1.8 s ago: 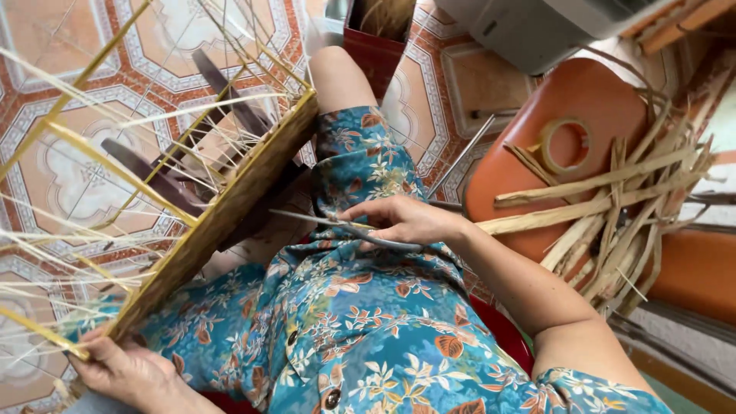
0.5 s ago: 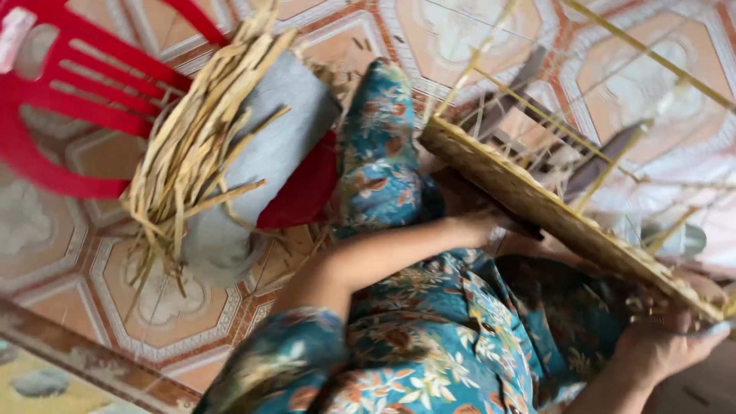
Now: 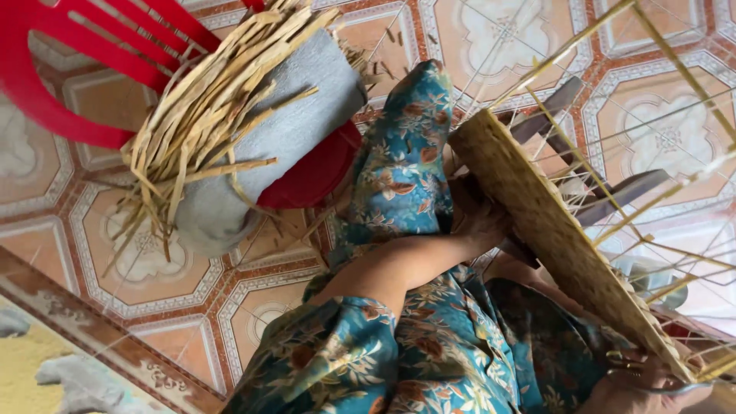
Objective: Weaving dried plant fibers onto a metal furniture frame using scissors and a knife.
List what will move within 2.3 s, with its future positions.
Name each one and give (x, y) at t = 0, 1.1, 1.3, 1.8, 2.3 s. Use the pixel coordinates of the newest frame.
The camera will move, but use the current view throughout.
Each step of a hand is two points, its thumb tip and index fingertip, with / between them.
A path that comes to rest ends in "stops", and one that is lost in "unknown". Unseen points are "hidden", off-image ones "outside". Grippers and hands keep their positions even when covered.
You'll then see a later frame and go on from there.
yellow metal basket frame with woven base: (609, 213) (601, 214) (601, 213) (604, 226) (605, 216)
long dried fiber strand: hidden hidden hidden (260, 47) (202, 38)
left hand: (501, 231)/(507, 217) (478, 271)/(490, 256) (407, 202)/(419, 190) (267, 87)/(215, 37) (217, 57)/(220, 50)
right hand: (659, 359)/(676, 359) (667, 355)/(683, 349) (664, 359)/(677, 353) (691, 380)/(690, 356) (703, 362)/(703, 348)

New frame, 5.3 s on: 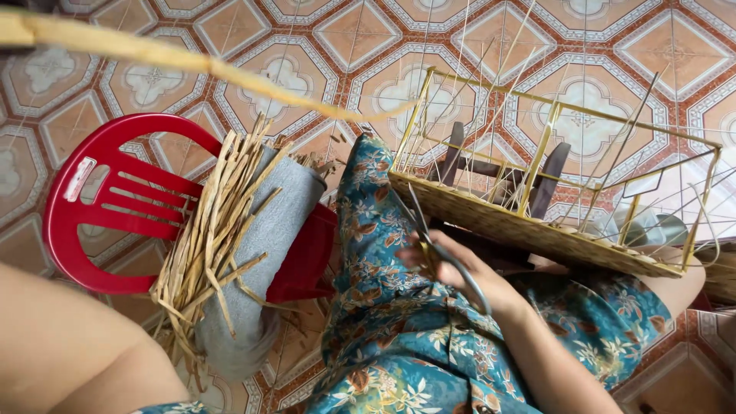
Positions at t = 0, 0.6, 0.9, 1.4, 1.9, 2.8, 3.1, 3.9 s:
large metal scissors: (430, 241) (442, 218) (533, 261) (639, 297) (600, 277) (604, 270) (601, 278) (580, 269)
long dried fiber strand: (173, 58) (163, 211) (388, 204) (546, 283) (534, 270) (524, 270) (517, 275) (507, 292)
left hand: (5, 178)/(15, 161) (41, 185)/(42, 172) (388, 227)/(398, 198) (528, 288)/(528, 275) (526, 277)/(531, 268) (517, 271)/(513, 261) (512, 272)/(508, 265) (509, 292)/(504, 287)
right hand: (440, 273)/(409, 239) (440, 234)/(419, 222) (489, 291)/(505, 245) (549, 298)/(599, 274) (528, 280)/(568, 260) (529, 277)/(563, 255) (522, 279)/(562, 259) (516, 281)/(548, 258)

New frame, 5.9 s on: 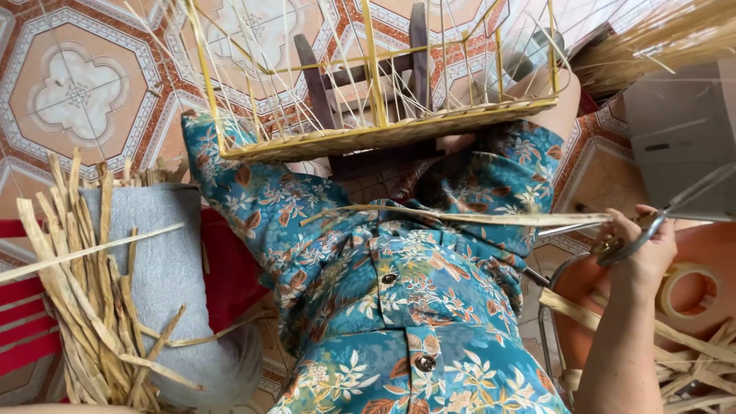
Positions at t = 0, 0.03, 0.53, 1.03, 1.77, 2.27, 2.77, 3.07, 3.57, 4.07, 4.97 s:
yellow metal basket frame with woven base: (377, 75) (377, 75) (377, 75) (377, 75) (377, 75) (377, 75) (377, 75) (377, 75) (379, 76) (402, 73) (380, 84)
long dried fiber strand: hidden hidden (279, 212) (367, 202) (417, 225) (411, 216) (350, 207) (345, 223) (408, 244) (339, 247) (295, 229)

